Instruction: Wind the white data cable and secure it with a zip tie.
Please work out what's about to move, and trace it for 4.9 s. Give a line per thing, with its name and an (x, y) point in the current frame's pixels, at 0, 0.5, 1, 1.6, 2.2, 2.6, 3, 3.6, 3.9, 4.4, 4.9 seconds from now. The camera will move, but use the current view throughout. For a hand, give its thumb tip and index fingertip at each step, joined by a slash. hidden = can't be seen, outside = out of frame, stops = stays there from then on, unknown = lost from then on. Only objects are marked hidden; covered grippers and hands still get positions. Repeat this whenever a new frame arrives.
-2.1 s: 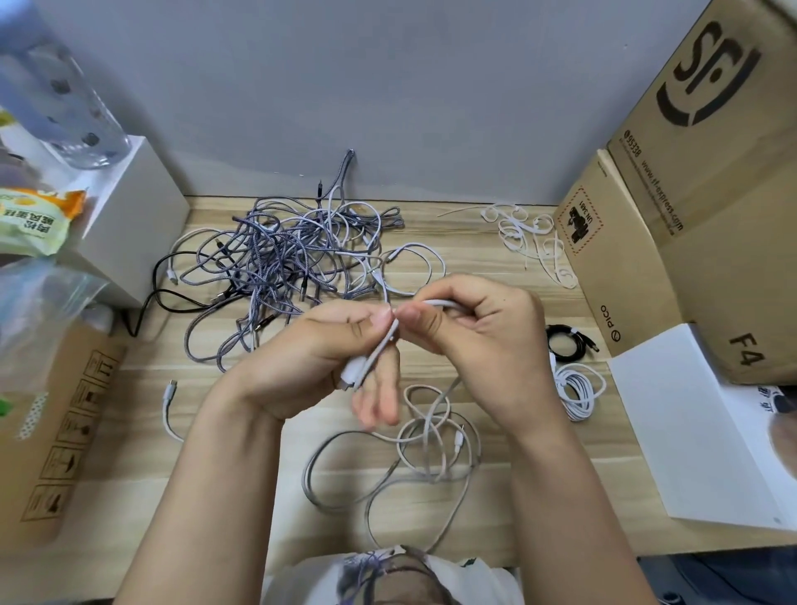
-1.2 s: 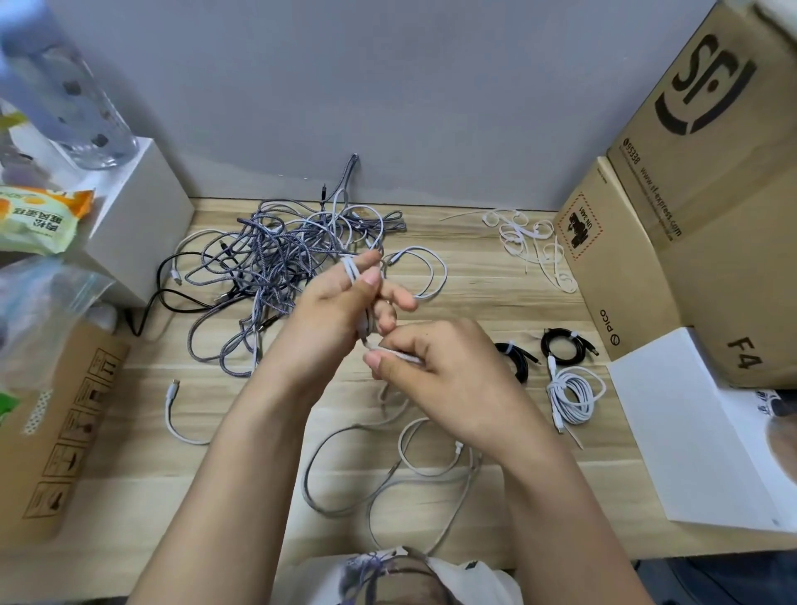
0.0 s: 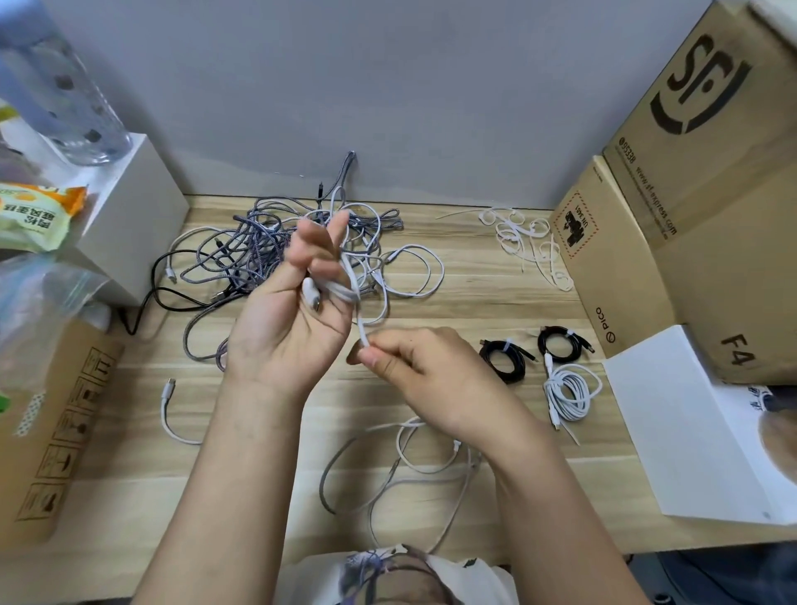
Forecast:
white data cable: (345, 292) (380, 306) (400, 297) (340, 269) (383, 297) (397, 325) (354, 278) (393, 344) (399, 340) (344, 267) (384, 360)
left hand: (331, 239)/(367, 227) (403, 296)/(423, 311) (395, 289)/(430, 326) (354, 252)/(363, 237) (393, 277)/(414, 310) (397, 326)/(406, 377) (332, 209)/(369, 196) (418, 298)/(409, 377) (396, 325)/(398, 380) (350, 226)/(372, 225) (416, 299)/(413, 397)
right hand: (351, 351)/(366, 377) (371, 330)/(380, 349) (413, 281)/(414, 318) (374, 361)/(402, 387) (454, 261)/(440, 312) (455, 266)/(443, 301) (369, 329)/(375, 359) (403, 321)/(423, 342) (408, 289)/(428, 334) (364, 342)/(391, 383) (387, 331)/(402, 351)

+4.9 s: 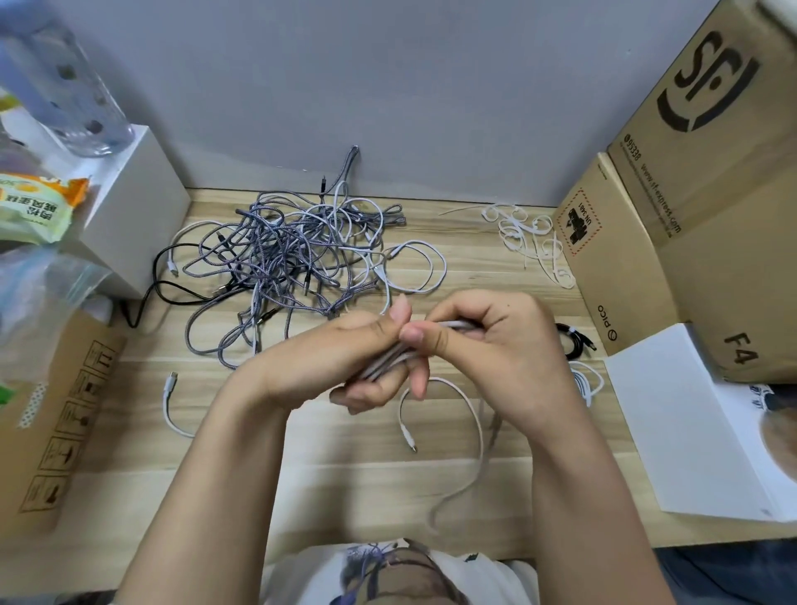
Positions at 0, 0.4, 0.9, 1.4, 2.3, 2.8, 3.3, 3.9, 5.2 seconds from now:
white data cable: (391, 354) (367, 255) (383, 256) (407, 350) (385, 256) (397, 320) (374, 261) (393, 345) (390, 321)
left hand: (423, 293)/(420, 391) (348, 216)/(402, 260) (410, 254)/(427, 265) (420, 269)/(434, 389) (415, 253)/(433, 280) (398, 256)/(421, 366) (343, 192)/(414, 205) (408, 273)/(431, 370) (392, 253)/(432, 296)
right hand: (395, 325)/(409, 346) (413, 300)/(425, 346) (382, 348)/(418, 383) (417, 312)/(441, 348) (396, 332)/(427, 376) (450, 276)/(461, 327) (388, 332)/(411, 369) (416, 315)/(419, 340) (404, 326)/(407, 355)

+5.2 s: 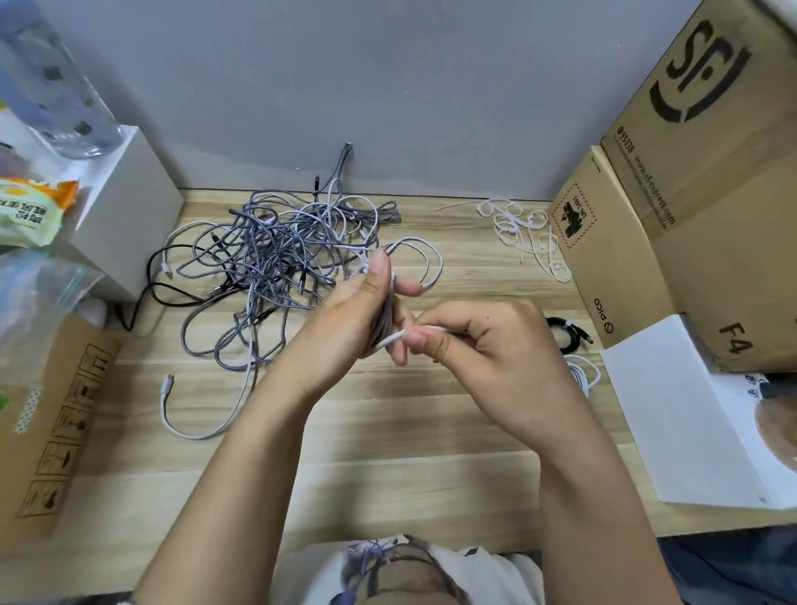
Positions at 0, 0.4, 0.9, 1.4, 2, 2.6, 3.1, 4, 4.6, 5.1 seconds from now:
white data cable: (384, 318) (385, 340) (339, 275) (388, 311) (418, 326) (426, 315) (459, 289) (429, 256) (409, 264) (414, 273)
translucent white zip tie: hidden hidden hidden hidden hidden hidden hidden (502, 235) (481, 256) (449, 364)
left hand: (384, 250)/(426, 293) (400, 272)/(429, 356) (328, 212)/(404, 233) (369, 242)/(434, 302) (411, 251)/(452, 353) (411, 243)/(420, 307) (469, 268)/(489, 285) (423, 236)/(432, 255) (415, 248)/(419, 278) (429, 276)/(418, 300)
right hand: (397, 323)/(401, 352) (441, 282)/(447, 300) (412, 311)/(431, 328) (379, 348)/(395, 347) (376, 349)/(376, 288) (388, 279)/(393, 283) (452, 236)/(444, 256) (482, 260)/(496, 244) (491, 224)/(497, 213) (434, 279)/(440, 301)

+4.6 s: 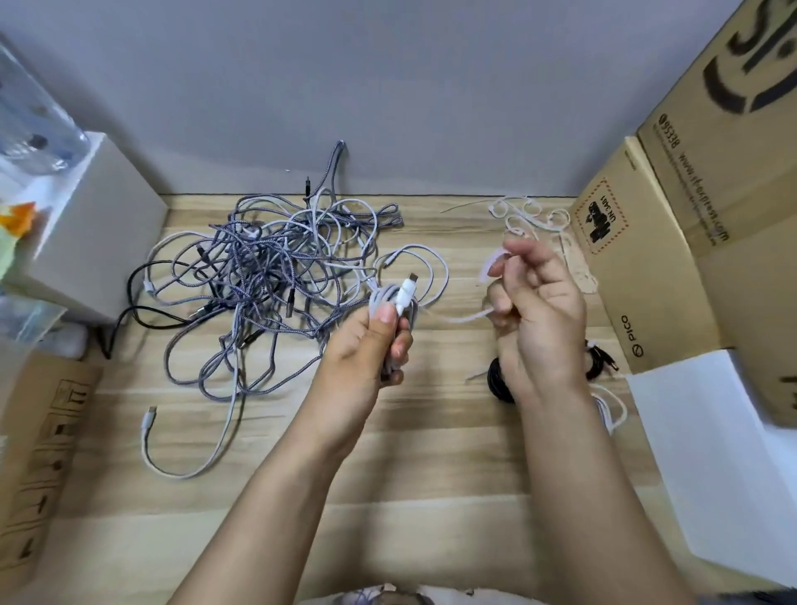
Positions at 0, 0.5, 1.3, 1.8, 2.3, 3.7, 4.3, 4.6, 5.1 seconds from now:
white data cable: (395, 314) (397, 337) (404, 348) (403, 358) (395, 349) (393, 351) (391, 352) stops
translucent white zip tie: (486, 299) (439, 457) (473, 515) (438, 413) (350, 405) (404, 382) (390, 377) (382, 379) (383, 379)
left hand: (402, 296)/(408, 330) (413, 346)/(404, 365) (430, 358)/(411, 337) (423, 366)/(403, 384) (408, 372)/(388, 383) (396, 348)/(396, 380) (394, 348)/(394, 381) (393, 351)/(391, 390) (399, 352)/(399, 384)
right hand: (498, 260)/(505, 248) (421, 347)/(428, 375) (411, 372)/(451, 418) (416, 385)/(419, 408) (360, 436)/(366, 439) (423, 405)/(427, 459) (405, 388)/(403, 469) (391, 388)/(406, 458) (391, 404)/(413, 439)

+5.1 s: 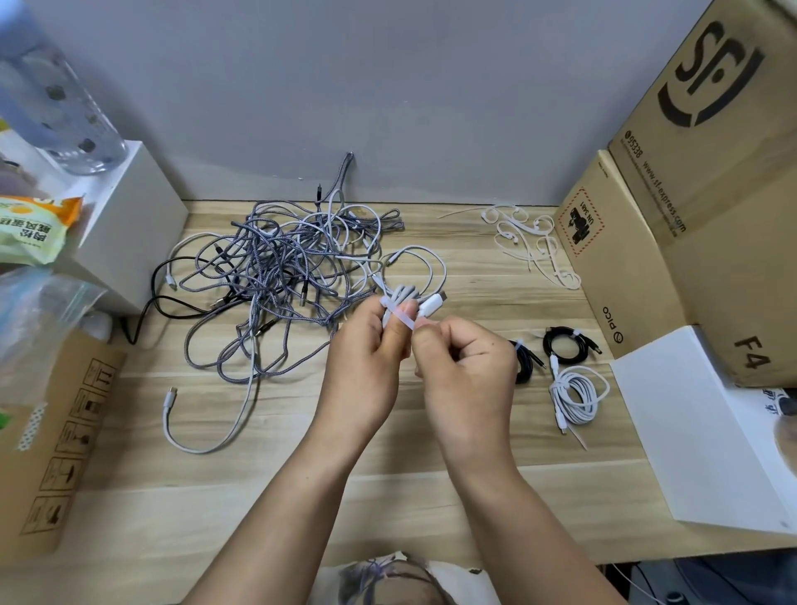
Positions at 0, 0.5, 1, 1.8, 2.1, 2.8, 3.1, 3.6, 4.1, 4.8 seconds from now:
white data cable: (406, 306) (415, 314) (430, 351) (394, 334) (388, 321) (392, 335) (391, 327) (395, 336) (393, 340) (393, 328)
translucent white zip tie: (403, 318) (401, 304) (446, 376) (383, 301) (405, 347) (392, 348) (416, 385) (397, 351) (402, 363) (387, 344)
left hand: (415, 299)/(414, 331) (423, 318)/(417, 347) (438, 349)/(434, 372) (395, 328)/(391, 353) (388, 320)/(381, 338) (394, 323)/(383, 355) (385, 312)/(382, 347) (392, 319)/(388, 354) (396, 336)/(389, 357) (399, 311)/(394, 336)
right hand: (414, 324)/(428, 365) (407, 306)/(412, 359) (401, 308)/(407, 316) (395, 302)/(386, 300) (405, 297)/(405, 360) (391, 358)/(396, 377) (384, 346)/(384, 379) (399, 358)/(406, 379) (399, 326)/(406, 383) (386, 362)/(398, 395)

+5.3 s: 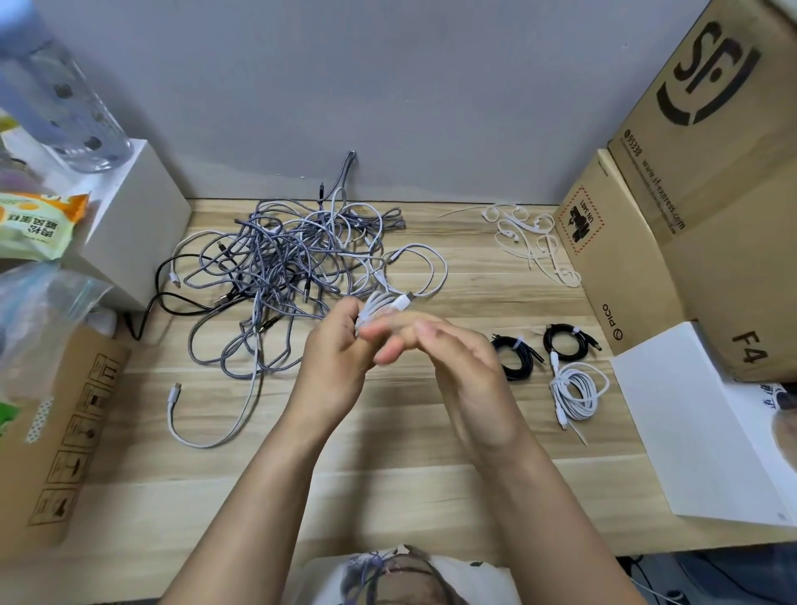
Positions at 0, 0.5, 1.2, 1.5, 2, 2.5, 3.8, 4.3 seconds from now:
white data cable: (380, 311) (393, 325) (421, 338) (430, 347) (427, 360) (408, 366) (461, 401) (499, 395)
translucent white zip tie: (402, 346) (415, 357) (446, 337) (446, 390) (440, 382) (402, 365) (466, 377) (501, 376)
left hand: (393, 316)/(373, 332) (414, 321)/(390, 341) (442, 340)/(408, 351) (451, 357)/(408, 365) (452, 378)/(413, 374) (417, 377)/(400, 372) (459, 397)/(438, 351) (509, 387)/(502, 378)
right hand: (408, 324)/(384, 358) (461, 289)/(437, 329) (446, 315)/(457, 307) (454, 357)/(448, 316) (450, 377)/(434, 331) (398, 368)/(406, 351) (461, 385)/(466, 368) (501, 379)/(499, 369)

